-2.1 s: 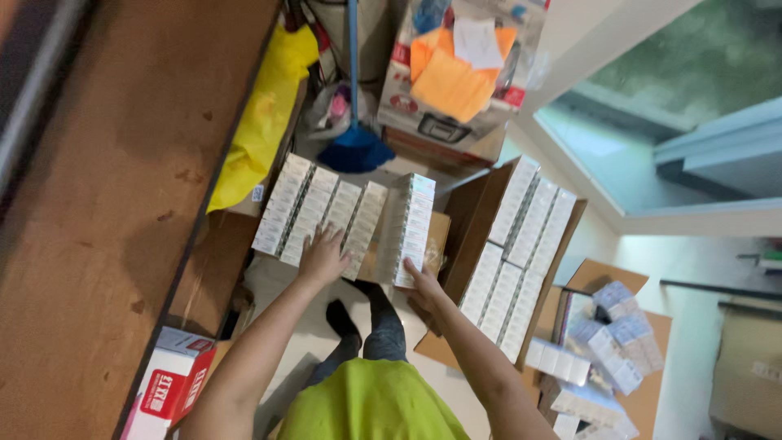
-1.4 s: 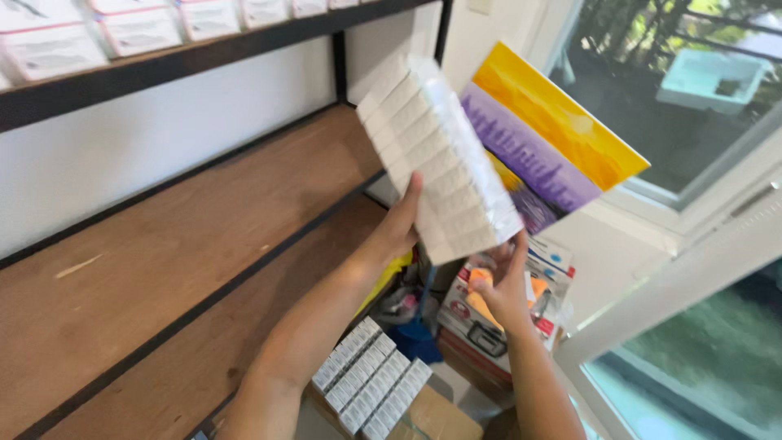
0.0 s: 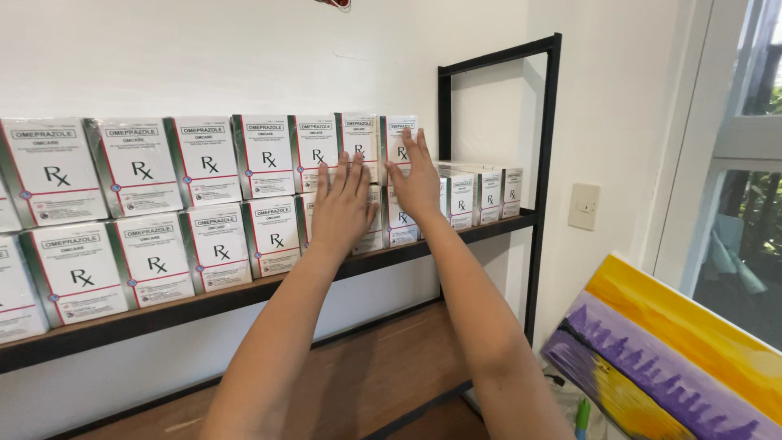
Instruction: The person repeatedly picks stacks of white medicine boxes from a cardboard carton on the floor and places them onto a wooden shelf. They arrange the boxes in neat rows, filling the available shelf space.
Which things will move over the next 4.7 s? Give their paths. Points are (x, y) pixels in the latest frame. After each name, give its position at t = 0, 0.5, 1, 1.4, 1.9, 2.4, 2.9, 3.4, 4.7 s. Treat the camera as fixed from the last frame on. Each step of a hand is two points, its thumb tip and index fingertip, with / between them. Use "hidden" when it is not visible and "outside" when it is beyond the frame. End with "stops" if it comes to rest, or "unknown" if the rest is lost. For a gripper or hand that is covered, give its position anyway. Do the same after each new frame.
wrapped pack of white medicine boxes: (401, 147) (396, 143) hidden hidden hidden hidden hidden (398, 163) (398, 163)
wrapped pack of white medicine boxes: outside outside outside outside outside outside outside (540, 259) (435, 152)
left hand: (377, 202)/(364, 165) (378, 213)/(358, 172) (443, 369)/(437, 318) outside outside outside outside (440, 399)/(430, 320) (411, 223)/(398, 177)
right hand: (386, 162)/(407, 125) (390, 180)/(390, 140) (450, 347)/(456, 314) outside outside outside outside outside/(546, 390) (428, 171)/(443, 142)

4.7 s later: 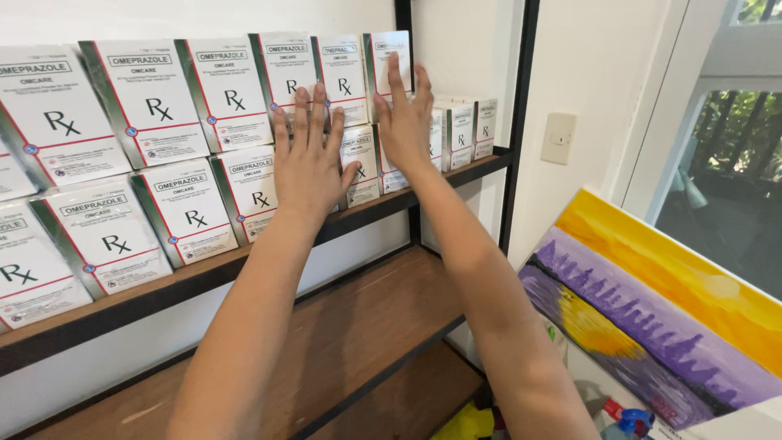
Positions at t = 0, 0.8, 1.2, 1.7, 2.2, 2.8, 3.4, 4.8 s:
wrapped pack of white medicine boxes: (389, 73) hidden hidden hidden hidden hidden hidden (397, 123)
wrapped pack of white medicine boxes: outside outside outside outside outside outside (580, 209) (451, 80)
left hand: (358, 164)/(337, 104) (368, 195)/(347, 142) (467, 400)/(477, 351) outside outside outside (530, 281)/(513, 235) (421, 202)/(407, 164)
right hand: (377, 97)/(393, 56) (403, 182)/(413, 139) (479, 377)/(492, 346) outside outside outside (575, 361)/(722, 350) (464, 100)/(493, 64)

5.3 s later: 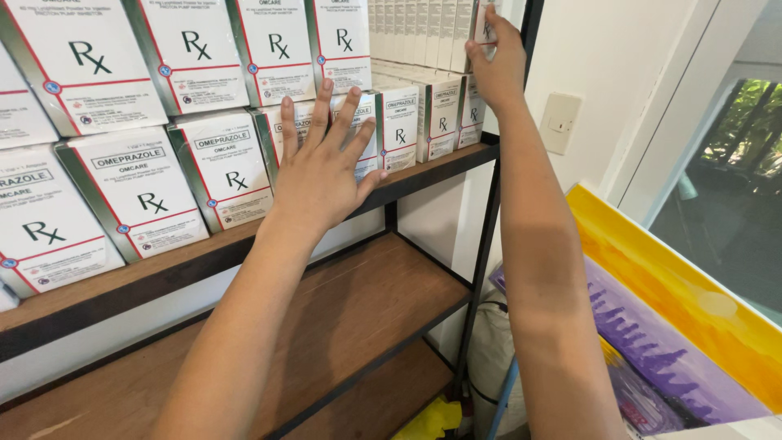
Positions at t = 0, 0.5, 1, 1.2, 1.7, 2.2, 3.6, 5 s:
wrapped pack of white medicine boxes: (442, 34) (438, 54) hidden hidden hidden hidden hidden (494, 70)
wrapped pack of white medicine boxes: outside outside outside outside outside outside (556, 169) (441, 68)
left hand: (386, 175)/(369, 122) (383, 177)/(372, 125) (447, 275)/(447, 250) (494, 402)/(519, 377) outside outside (504, 410)/(496, 333) (433, 336)/(430, 272)
right hand: (469, 43)/(490, 8) (458, 56)/(486, 27) (451, 312)/(462, 272) (467, 414)/(464, 385) outside outside (556, 216)/(674, 185) (433, 90)/(444, 54)

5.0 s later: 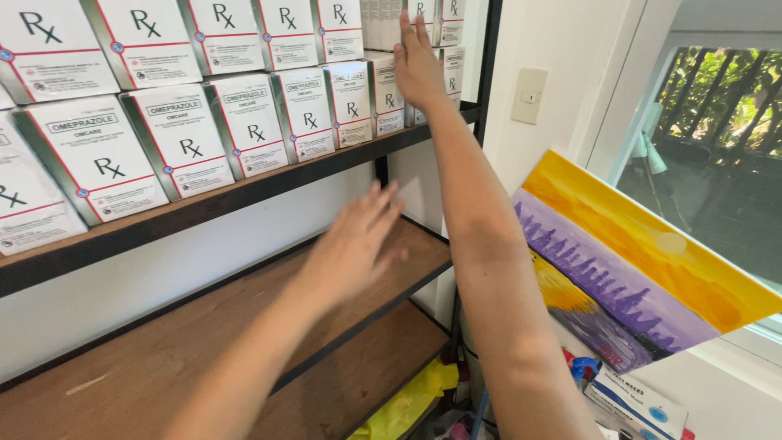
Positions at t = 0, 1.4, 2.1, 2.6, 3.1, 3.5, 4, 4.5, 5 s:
wrapped pack of white medicine boxes: (403, 24) hidden hidden hidden hidden hidden (449, 17) stops
wrapped pack of white medicine boxes: outside outside outside outside (512, 340) (590, 125) (504, 66) (437, 45) (432, 21)
left hand: (404, 253)/(398, 197) (475, 281)/(476, 242) outside outside (501, 419)/(478, 372) (447, 239)/(419, 186) (434, 240)/(405, 200) (416, 246)/(392, 211) (398, 135)/(387, 86)
right hand: (398, 46)/(405, 11) (463, 283)/(473, 257) outside outside (467, 430)/(505, 434) (588, 169)/(626, 125) (522, 83)/(545, 55) (461, 37)/(487, 16) (427, 55)/(462, 12)

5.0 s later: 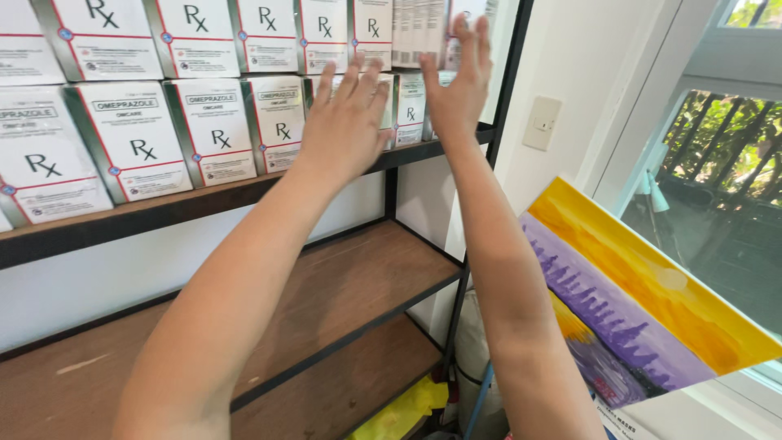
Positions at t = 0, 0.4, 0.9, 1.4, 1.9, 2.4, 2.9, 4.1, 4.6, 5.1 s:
wrapped pack of white medicine boxes: (437, 32) (415, 22) (427, 27) (427, 27) (427, 27) (427, 27) (427, 27) hidden hidden hidden
left hand: (390, 134)/(382, 83) (378, 110)/(357, 58) (379, 103)/(348, 52) (348, 92)/(327, 47) (37, 72)/outside outside outside outside outside/(335, 401) outside
right hand: (427, 59)/(463, 20) (393, 62)/(410, 31) (388, 54)/(421, 24) (344, 75)/(369, 21) (99, 95)/(64, 14) outside outside outside outside/(439, 427) outside

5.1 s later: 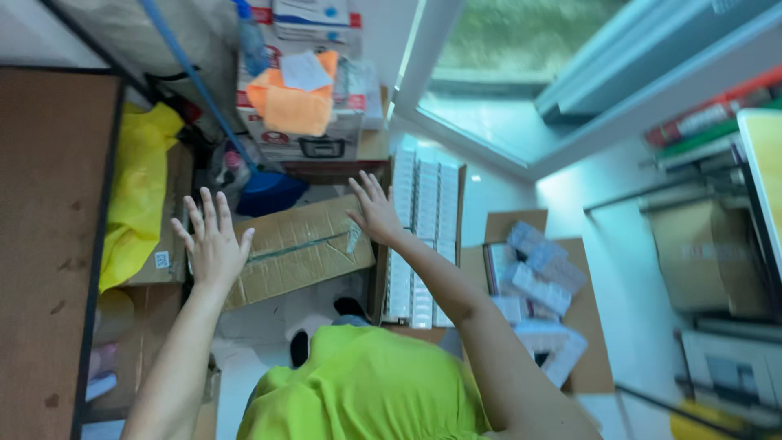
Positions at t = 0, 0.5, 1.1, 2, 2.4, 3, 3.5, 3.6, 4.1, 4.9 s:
wrapped pack of white medicine boxes: (445, 281) (445, 281) (445, 281) (445, 281) (445, 281) (456, 257) (454, 268) (452, 270) (460, 254) hidden
left hand: (253, 231)/(218, 193) (320, 253)/(311, 216) (349, 265)/(342, 230) (435, 310)/(420, 284) (449, 297)/(439, 272) (448, 296)/(435, 273) (456, 285)/(438, 268) (463, 280)/(438, 265) (474, 283)/(451, 256) unknown
right hand: (348, 213)/(352, 179) (411, 269)/(428, 249) (430, 311)/(438, 291) (464, 297)/(472, 276) (460, 286)/(476, 267) (459, 273)/(472, 254) (465, 281)/(467, 268) (465, 284)/(465, 272) (489, 291)/(484, 267) outside

